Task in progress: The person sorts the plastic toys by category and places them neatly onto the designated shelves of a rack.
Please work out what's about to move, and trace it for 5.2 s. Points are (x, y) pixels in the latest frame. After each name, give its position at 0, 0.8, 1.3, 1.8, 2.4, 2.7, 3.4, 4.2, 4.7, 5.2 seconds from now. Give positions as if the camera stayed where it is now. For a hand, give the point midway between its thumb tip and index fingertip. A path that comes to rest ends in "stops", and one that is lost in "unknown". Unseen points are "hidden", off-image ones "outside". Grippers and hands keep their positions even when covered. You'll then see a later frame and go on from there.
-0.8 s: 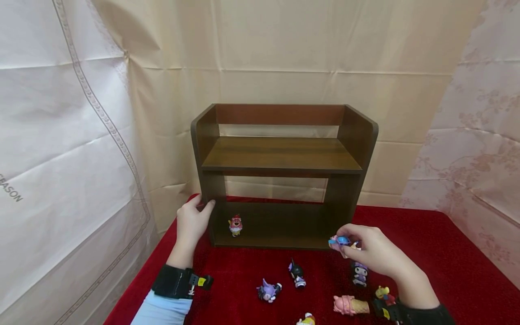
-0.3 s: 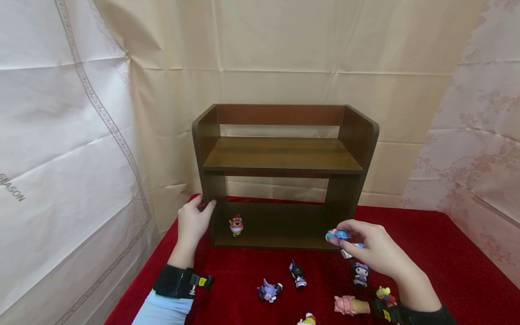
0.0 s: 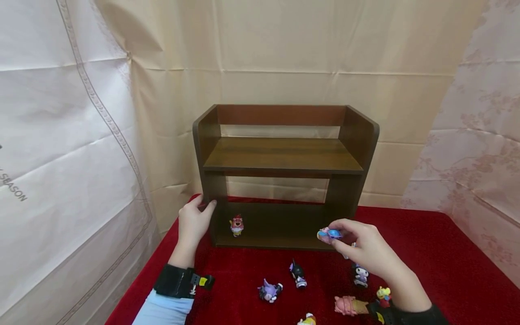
blue and pink ice-cream cone figurine: (328, 236) (300, 220) (287, 214) (273, 210) (263, 214) (261, 220) (257, 229) stops
right hand: (329, 238) (301, 222) (288, 213) (274, 207) (265, 210) (261, 217) (256, 225) stops

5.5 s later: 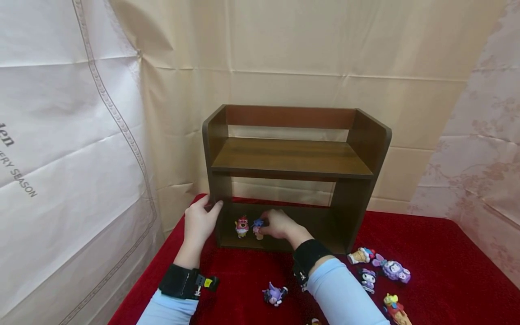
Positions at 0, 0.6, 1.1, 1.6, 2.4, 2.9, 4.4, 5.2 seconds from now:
right hand: (260, 226) (260, 225) (266, 219) (292, 225) (327, 243) (339, 263) (352, 306) (351, 308)

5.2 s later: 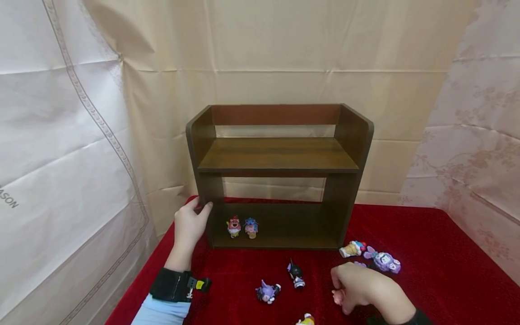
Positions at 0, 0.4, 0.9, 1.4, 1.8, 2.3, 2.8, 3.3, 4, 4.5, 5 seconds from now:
pink ice-cream cone figurine: (340, 298) (338, 297) (337, 293) (337, 277) (338, 268) (338, 251) (340, 242) (341, 236) (332, 238) (324, 236) (310, 226)
right hand: (342, 302) (341, 305) (342, 300) (334, 284) (332, 273) (333, 254) (336, 243) (338, 238) (331, 238) (323, 236) (309, 226)

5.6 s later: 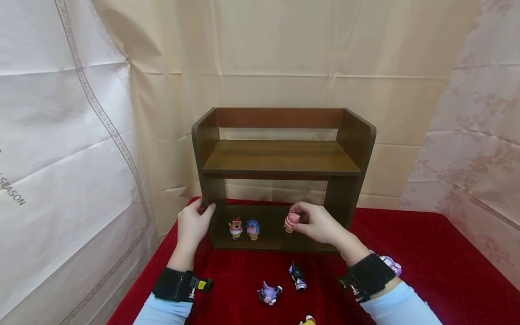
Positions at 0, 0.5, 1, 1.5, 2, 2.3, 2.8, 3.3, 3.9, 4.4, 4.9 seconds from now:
pink ice-cream cone figurine: (292, 222) (281, 223) (276, 226) (272, 229) stops
right hand: (291, 220) (281, 221) (276, 224) (272, 227) (269, 226) (268, 227) (268, 227) (277, 221) (292, 224) (318, 225) (346, 229)

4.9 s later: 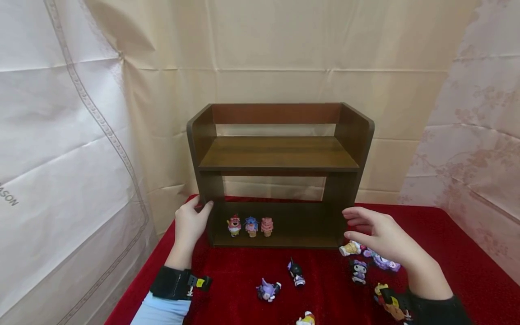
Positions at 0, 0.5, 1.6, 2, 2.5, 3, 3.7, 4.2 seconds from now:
yellow-green and red ice-cream cone figurine: (388, 301) (388, 301) (388, 301) (388, 301) (388, 301) (389, 301) (389, 298) (378, 280)
right hand: (344, 226) (364, 235) (370, 263) (370, 271) (375, 284) (377, 290) (377, 285) (367, 269)

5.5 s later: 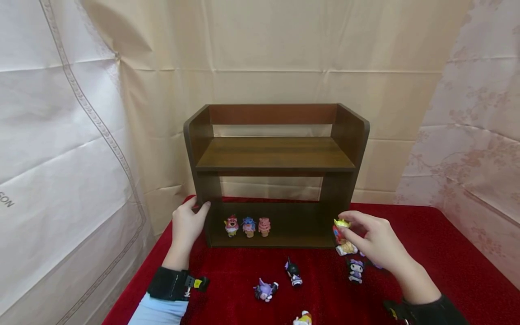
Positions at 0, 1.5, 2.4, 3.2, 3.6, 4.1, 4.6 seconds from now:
yellow-green and red ice-cream cone figurine: (340, 230) (299, 221) (288, 225) (280, 226) stops
right hand: (341, 225) (299, 216) (287, 218) (279, 219) stops

